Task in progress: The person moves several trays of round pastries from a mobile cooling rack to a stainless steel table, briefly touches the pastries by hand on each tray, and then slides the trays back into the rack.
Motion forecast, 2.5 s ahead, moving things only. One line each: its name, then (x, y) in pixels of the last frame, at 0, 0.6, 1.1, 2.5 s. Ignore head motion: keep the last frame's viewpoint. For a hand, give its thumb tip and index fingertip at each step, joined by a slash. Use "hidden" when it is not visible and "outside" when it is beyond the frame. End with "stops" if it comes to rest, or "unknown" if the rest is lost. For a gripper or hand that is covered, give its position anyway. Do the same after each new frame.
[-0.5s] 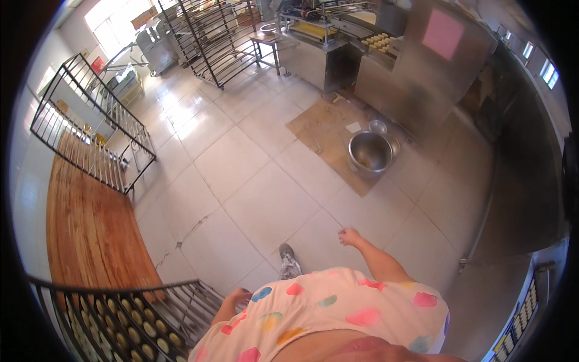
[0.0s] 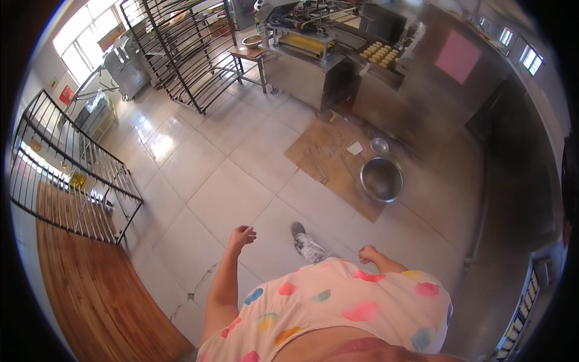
tall dark metal mobile cooling rack: (184, 50) (184, 50) (184, 50) (195, 31)
left hand: (251, 228)/(252, 229) (204, 200)/(203, 204) (200, 132)/(199, 137) (205, 34)/(200, 36)
right hand: (358, 255)/(357, 254) (284, 152)/(285, 152) (279, 133)/(280, 135) (257, 84)/(258, 86)

